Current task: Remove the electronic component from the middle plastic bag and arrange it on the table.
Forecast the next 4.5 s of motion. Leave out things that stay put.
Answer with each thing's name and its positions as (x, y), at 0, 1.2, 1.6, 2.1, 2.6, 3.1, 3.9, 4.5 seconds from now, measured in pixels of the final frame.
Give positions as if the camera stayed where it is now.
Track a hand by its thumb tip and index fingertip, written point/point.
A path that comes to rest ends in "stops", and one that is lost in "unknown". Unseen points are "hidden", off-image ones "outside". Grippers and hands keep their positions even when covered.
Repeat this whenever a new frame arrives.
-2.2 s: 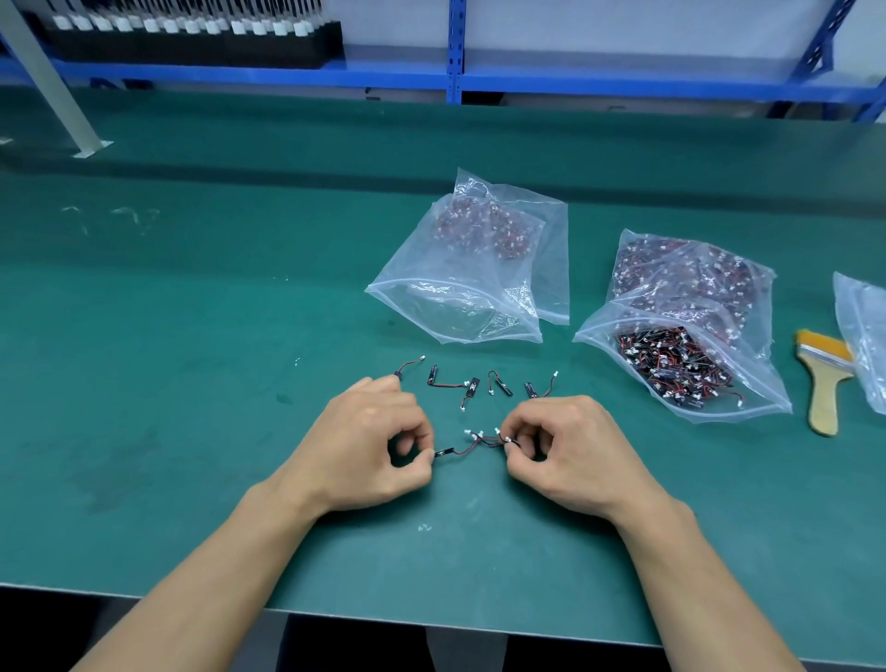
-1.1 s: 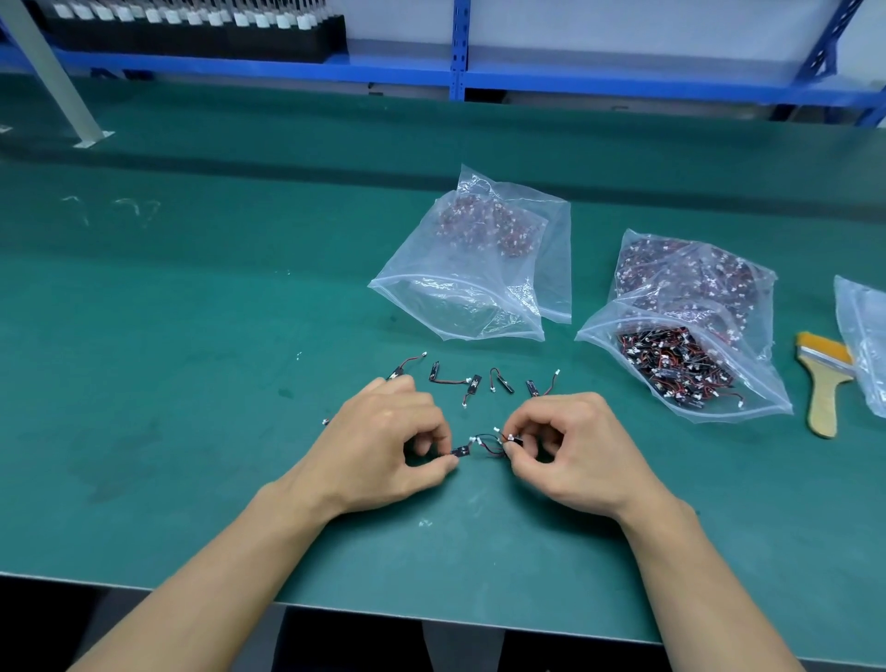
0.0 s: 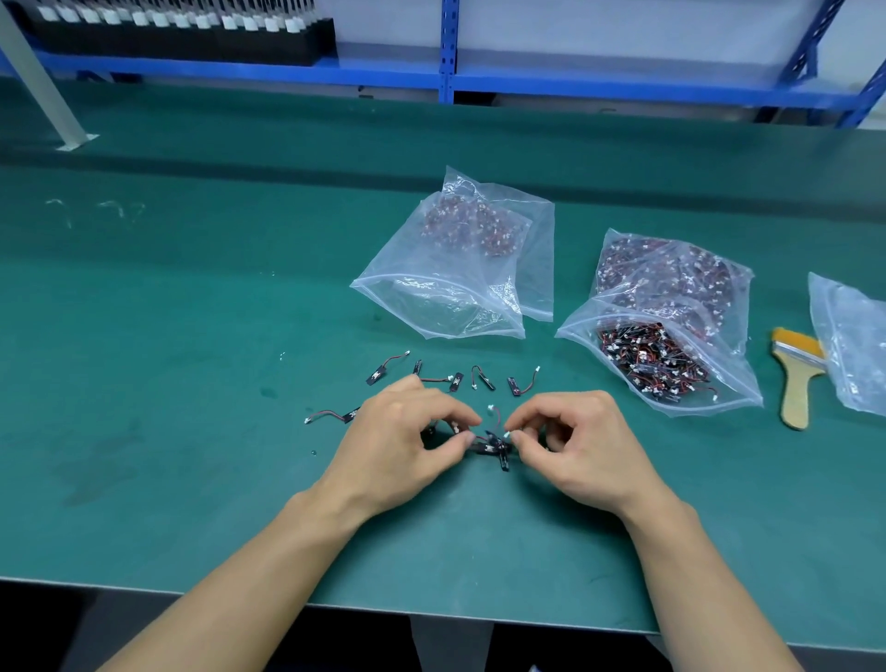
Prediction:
small tangle of wired components: (498, 446) (508, 443) (534, 444) (558, 429) (559, 427) (536, 356) (446, 255) (446, 255)
left hand: (471, 435)/(475, 425) (461, 430)/(470, 419) (479, 428)/(488, 419) (484, 409)/(487, 387) (378, 308)/(385, 293) (339, 298)/(348, 289) (347, 309)/(356, 301) (380, 365)/(383, 358)
right hand: (515, 437)/(509, 440) (498, 465)/(484, 423) (519, 458)/(516, 445) (545, 451)/(548, 406) (542, 432)/(532, 423) (525, 374)/(519, 365) (487, 244)/(473, 229) (516, 336)/(513, 336)

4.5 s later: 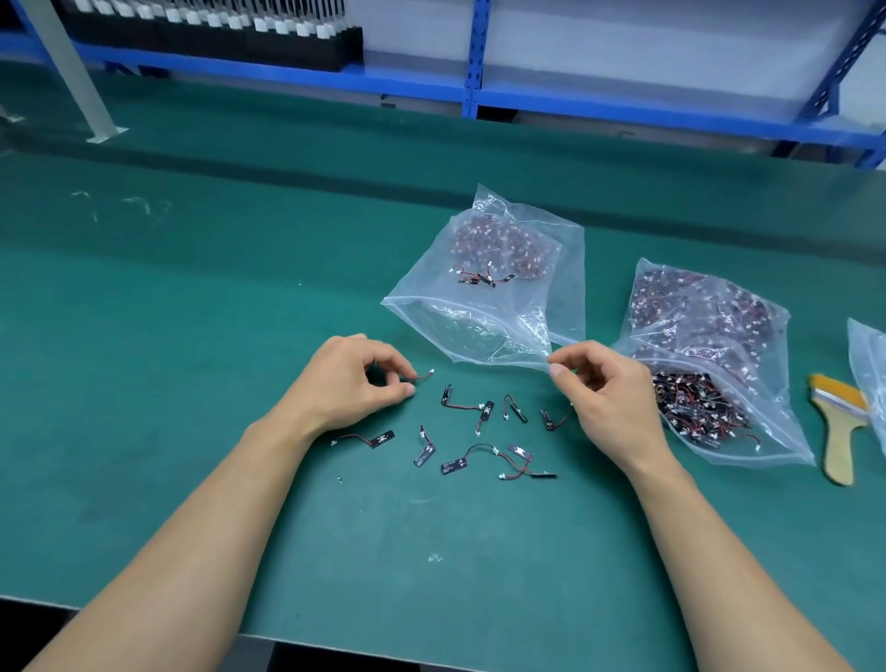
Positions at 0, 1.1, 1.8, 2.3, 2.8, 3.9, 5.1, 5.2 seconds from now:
small circuit board with red wire: (540, 475) (540, 460) (573, 468) stops
left hand: (409, 388)/(412, 381) (402, 361)/(405, 364) (397, 354)/(403, 360) (392, 346)/(396, 357) (392, 349)/(397, 358) (389, 344)/(392, 357) (406, 367)/(411, 348) (441, 407)/(430, 363)
right hand: (551, 368)/(550, 368) (556, 465)/(544, 466) (575, 408)/(558, 396) (578, 379)/(574, 384) (576, 382)/(572, 387) stops

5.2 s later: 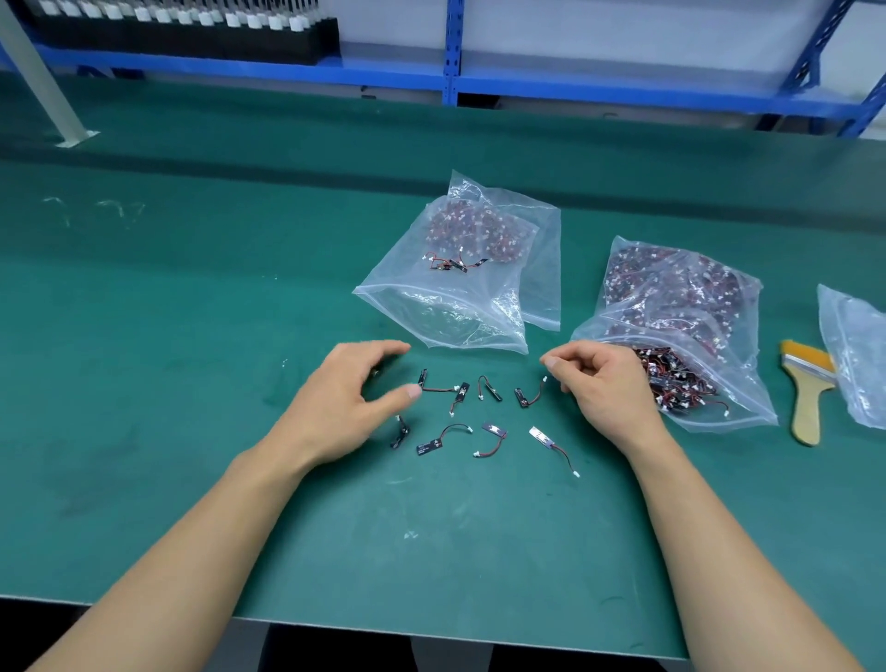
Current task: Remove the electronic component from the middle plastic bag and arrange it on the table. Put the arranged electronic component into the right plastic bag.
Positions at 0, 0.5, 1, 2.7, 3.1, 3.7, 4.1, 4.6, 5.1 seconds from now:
small tangle of wired components: (455, 263) (455, 263) (455, 263) (455, 263) (455, 263) (455, 263) (468, 301) (473, 312) (431, 408)
batch of black components with red wires: (464, 416) (535, 429) (495, 416) (671, 344) hidden hidden hidden hidden hidden
left hand: (417, 390)/(408, 348) (575, 438)/(555, 394) (520, 463)/(508, 371) (694, 345)/(685, 309) (646, 340)/(694, 327) (590, 266)/(605, 256) (443, 299)/(463, 295) (460, 321)/(468, 314) (424, 429)/(445, 349)

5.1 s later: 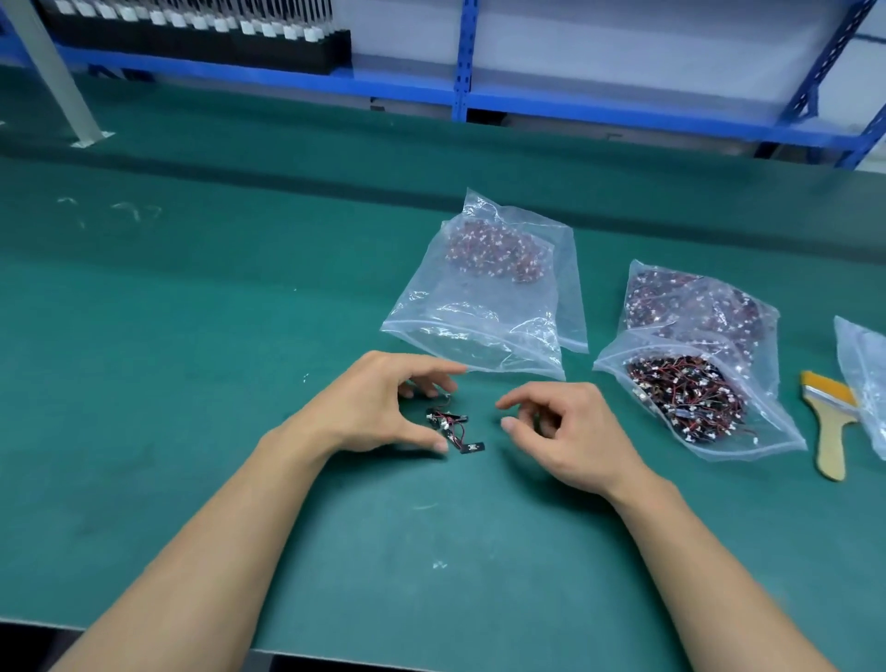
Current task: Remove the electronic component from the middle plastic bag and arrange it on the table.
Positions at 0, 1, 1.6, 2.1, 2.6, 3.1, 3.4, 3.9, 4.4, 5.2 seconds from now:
small tangle of wired components: (453, 430) (454, 426) (487, 429) (486, 430) (482, 432) (458, 426) (458, 425) (461, 427) (461, 417) (469, 428)
left hand: (446, 451)/(467, 370) (439, 422)/(458, 405) (474, 434)/(467, 425) (465, 420)/(464, 416) (470, 424)/(473, 419) (447, 416)/(453, 415) (455, 416)/(459, 409) (447, 422)/(480, 430) (455, 408)/(479, 403) (465, 435)/(471, 402)
right hand: (505, 423)/(500, 416) (502, 423)/(506, 431) (520, 401)/(527, 418) (522, 413)/(512, 416) (510, 433)/(518, 427) (530, 432)/(529, 420) (528, 439)/(531, 418) (531, 432)/(525, 407) (528, 432)/(522, 410) (534, 430)/(522, 398)

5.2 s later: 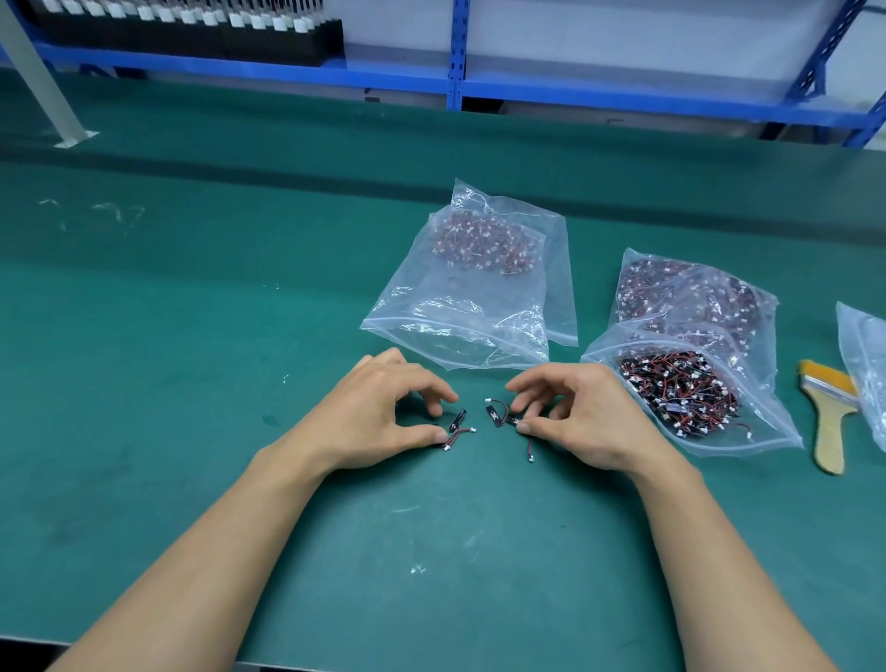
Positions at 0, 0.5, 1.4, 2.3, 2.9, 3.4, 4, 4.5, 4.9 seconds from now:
small tangle of wired components: (454, 427) (448, 430) (434, 418) stops
large bunch of wired components: hidden hidden hidden hidden hidden hidden hidden (481, 323) (449, 341)
clear zip bag with few components: (469, 284) (469, 284) (469, 284) (469, 284) (487, 273) (487, 275) (485, 274) stops
left hand: (449, 435)/(456, 401) (434, 425)/(445, 406) (393, 367)/(415, 360) (485, 307)/(484, 307) (471, 300)/(462, 309) (471, 283)/(469, 273) (460, 311)/(467, 319) (449, 317)/(452, 327) (424, 335)/(443, 325)
right hand: (521, 428)/(508, 396) (521, 423)/(513, 396) (523, 381)/(519, 371) (525, 371)/(526, 313) (522, 375)/(525, 318) (521, 377)/(523, 317) (516, 379)/(528, 314) (515, 382)/(534, 308) (514, 382)/(528, 315)

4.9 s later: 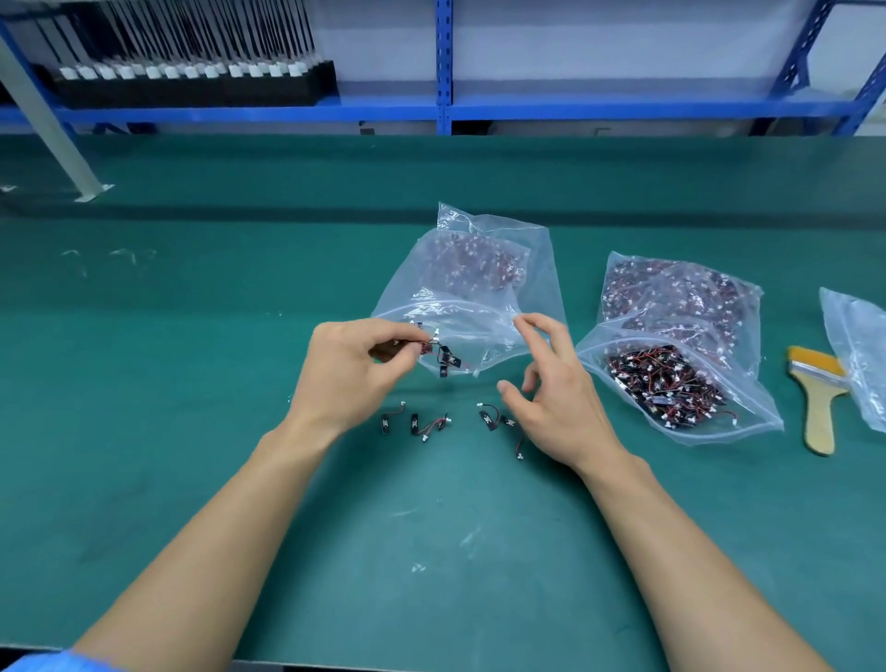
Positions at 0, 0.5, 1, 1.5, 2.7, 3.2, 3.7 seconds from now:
large bunch of wired components: (435, 352) (382, 422) (384, 445) (390, 453) (413, 455) (405, 443) (418, 446)
small circuit board with red wire: hidden hidden hidden (425, 454) (446, 433) (454, 476) (454, 476)
clear zip bag with few components: (465, 294) (454, 299) (447, 303) stops
left hand: (412, 348)/(427, 338) (368, 417)/(375, 409) (375, 435)/(385, 429) (387, 442)/(400, 436) (404, 447)/(411, 442) (397, 435)/(402, 427) (410, 436)/(417, 428)
right hand: (502, 387)/(511, 322) (504, 384)/(505, 334) (513, 367)/(511, 344) (420, 459)/(432, 462) (450, 432)/(456, 438) (490, 458)/(460, 439) (449, 443)/(453, 447)

